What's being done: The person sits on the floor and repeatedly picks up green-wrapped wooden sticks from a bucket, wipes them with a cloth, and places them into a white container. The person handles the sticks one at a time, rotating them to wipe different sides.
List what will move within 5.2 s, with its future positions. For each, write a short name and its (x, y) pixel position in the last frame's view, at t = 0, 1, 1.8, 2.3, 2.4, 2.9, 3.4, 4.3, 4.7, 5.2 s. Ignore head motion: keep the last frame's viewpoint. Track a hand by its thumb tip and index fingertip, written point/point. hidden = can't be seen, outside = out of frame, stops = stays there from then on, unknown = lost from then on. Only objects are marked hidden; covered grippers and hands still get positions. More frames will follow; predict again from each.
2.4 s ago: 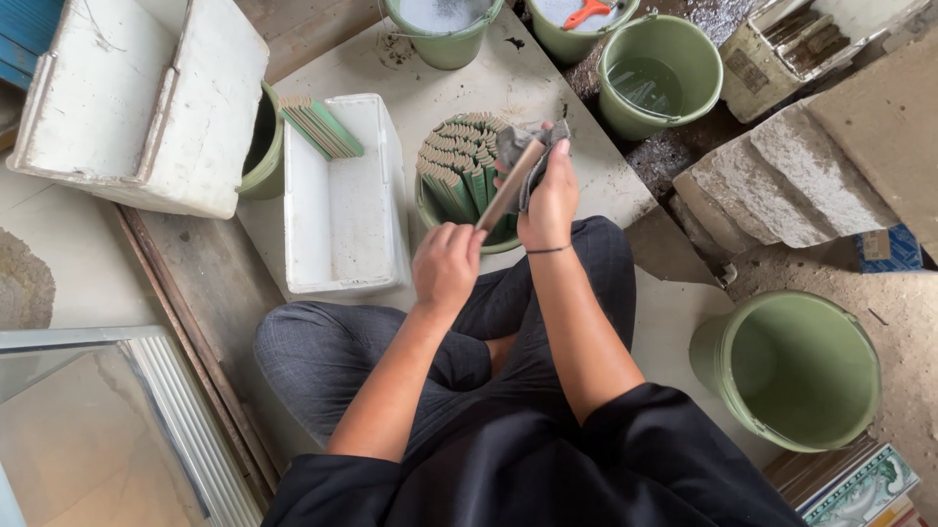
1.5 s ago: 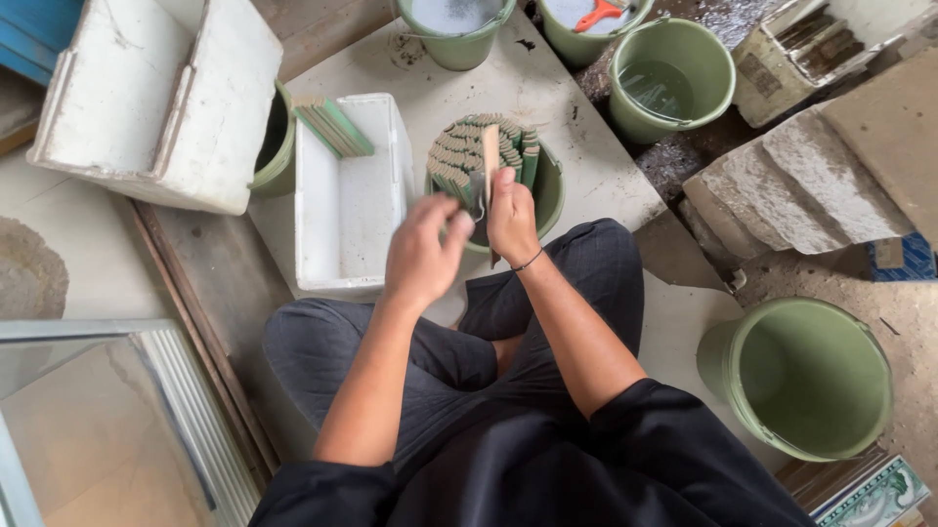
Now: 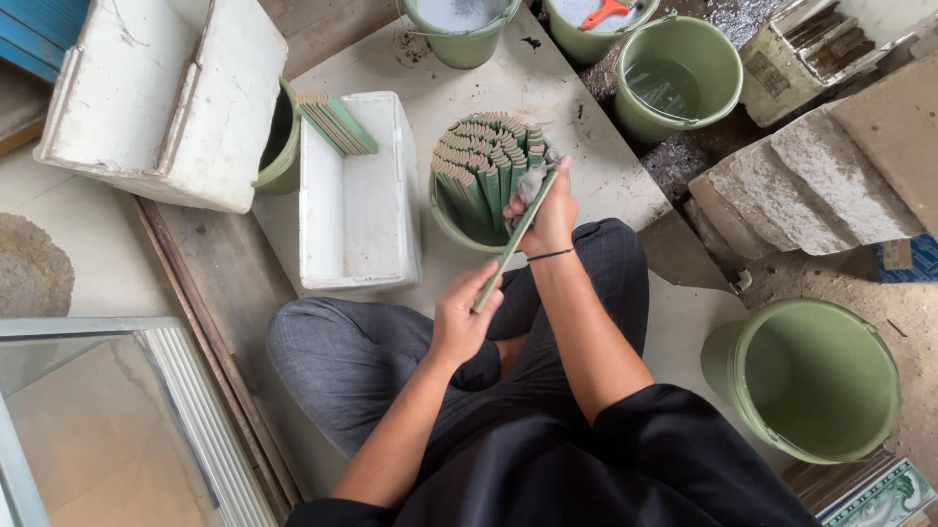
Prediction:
gray wiping cloth: (531, 184) (490, 195) (505, 203) (476, 229) (473, 239) (455, 272) (450, 299) (547, 193) (502, 222) (476, 277)
green and tan wooden stick: (516, 239) (484, 220) (504, 242) (485, 224) (488, 218) (465, 236) (415, 252) (474, 216) (502, 251) (475, 246)
left hand: (503, 291)/(499, 262) (482, 279)/(476, 274) (497, 291)/(490, 283) (487, 289)/(478, 288) (480, 281)/(471, 271) (478, 298)/(467, 299) (367, 201)/(407, 220) (439, 261)/(436, 249) (490, 281)/(490, 273) (481, 271)/(461, 254)
right hand: (570, 160)/(532, 193) (522, 177)/(502, 152) (542, 149)/(509, 185) (505, 168)/(483, 207) (510, 180)/(473, 226) (471, 233)/(466, 251) (437, 290)/(449, 290) (580, 175)/(553, 181) (539, 176)/(508, 206) (486, 256)/(494, 271)

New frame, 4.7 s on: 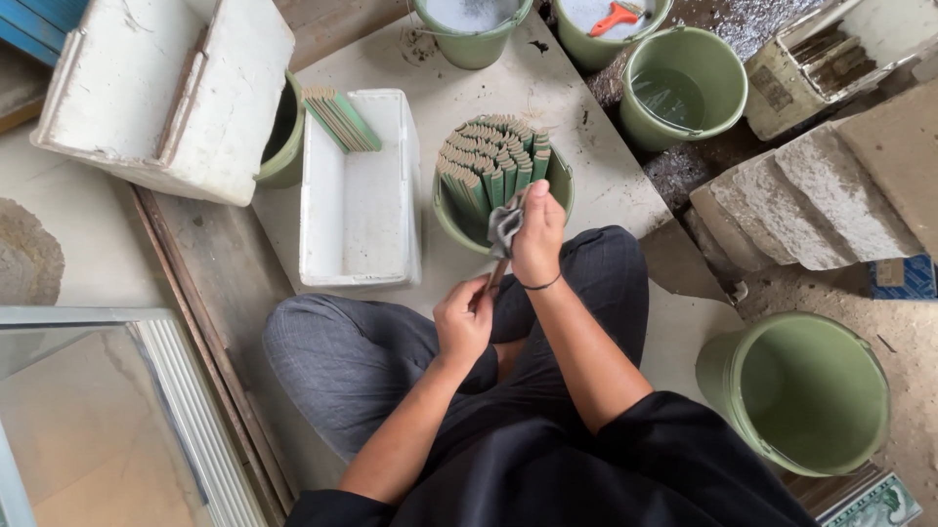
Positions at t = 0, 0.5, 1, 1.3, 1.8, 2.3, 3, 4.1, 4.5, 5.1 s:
gray wiping cloth: (506, 225) (477, 280) (472, 311) (478, 288) (473, 279) (475, 274) (503, 234) (495, 201) (517, 191) (507, 201)
green and tan wooden stick: (504, 255) (478, 249) (432, 265) (375, 202) (360, 117) (366, 130) hidden hidden hidden hidden
left hand: (492, 285)/(492, 277) (484, 275)/(463, 256) (426, 239)/(413, 258) (351, 187)/(347, 171) (357, 112)/(355, 100) (336, 112)/(345, 113) (475, 200)/(485, 171) (489, 211)/(485, 195) (482, 230)/(474, 211) (490, 230)/(491, 225)
right hand: (545, 181)/(512, 210) (487, 260)/(496, 275) (459, 297)/(478, 296) (465, 279)/(471, 270) (460, 271)/(464, 269) (461, 270)/(467, 267) (523, 216)/(503, 211) (519, 183)/(492, 175) (564, 159)/(519, 183) (553, 164)/(506, 191)

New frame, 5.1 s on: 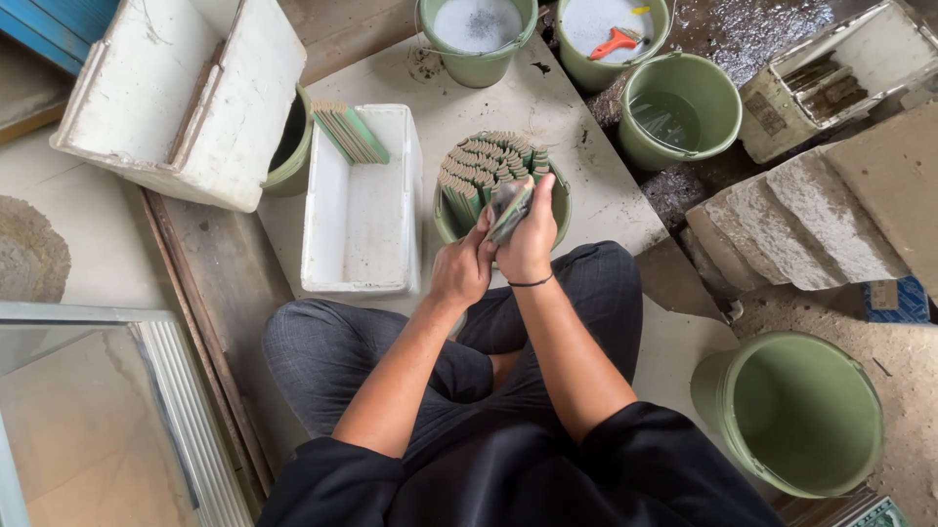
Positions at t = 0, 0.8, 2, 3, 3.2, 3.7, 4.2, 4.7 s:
gray wiping cloth: (507, 208) (535, 186) (474, 230) (547, 180) (549, 193) (537, 204) (537, 192) (505, 211)
green and tan wooden stick: (504, 220) (491, 231) (470, 223) (505, 246) (487, 224) (521, 230) (509, 240) (499, 229)
left hand: (490, 236)/(491, 232) (479, 260)/(492, 271) (462, 205)/(470, 188) (475, 319)/(472, 320) (477, 287)/(476, 279) (489, 288)/(491, 269) (487, 300)/(489, 279) (487, 288)/(487, 267)
right hand: (552, 175)/(506, 199) (587, 160)/(534, 165) (483, 204)/(473, 236) (575, 143)/(546, 156) (593, 167)/(566, 158) (590, 160)/(538, 187) (588, 157)/(529, 174) (545, 166)/(494, 194)

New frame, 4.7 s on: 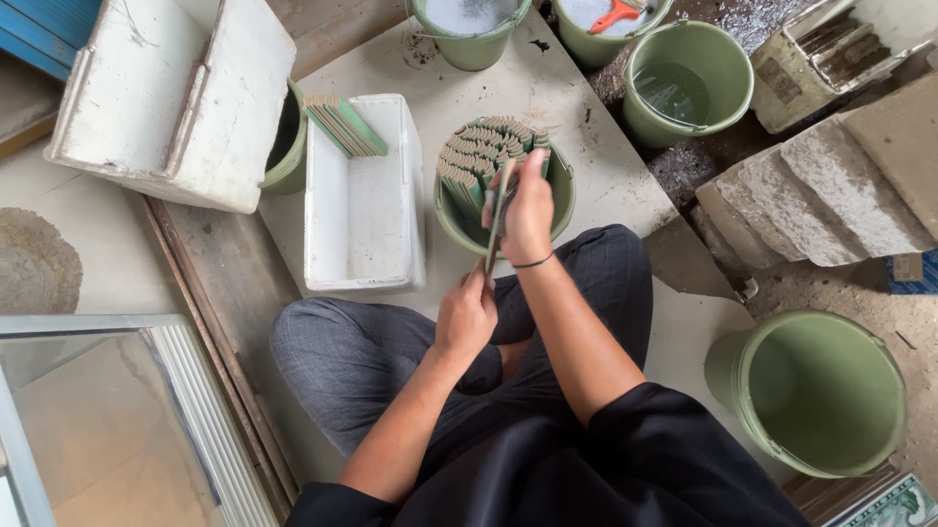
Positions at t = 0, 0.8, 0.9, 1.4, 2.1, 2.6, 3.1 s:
gray wiping cloth: (503, 202) (461, 257) (463, 264) (468, 309) (509, 245) stops
green and tan wooden stick: (498, 220) (429, 219) (423, 217) (401, 237) (346, 136) (367, 119) (370, 130)
left hand: (489, 281)/(487, 259) (398, 179)/(433, 193) (392, 175)/(426, 185) (350, 186)/(347, 173) (308, 112)/(302, 89) (364, 116)/(364, 92) (356, 108)/(346, 101)
right hand: (542, 152)/(490, 184) (472, 231)/(470, 269) (472, 241)/(473, 276) (446, 296)/(432, 286) (489, 236)/(492, 237) (481, 234)/(485, 236) (482, 236)/(484, 235)

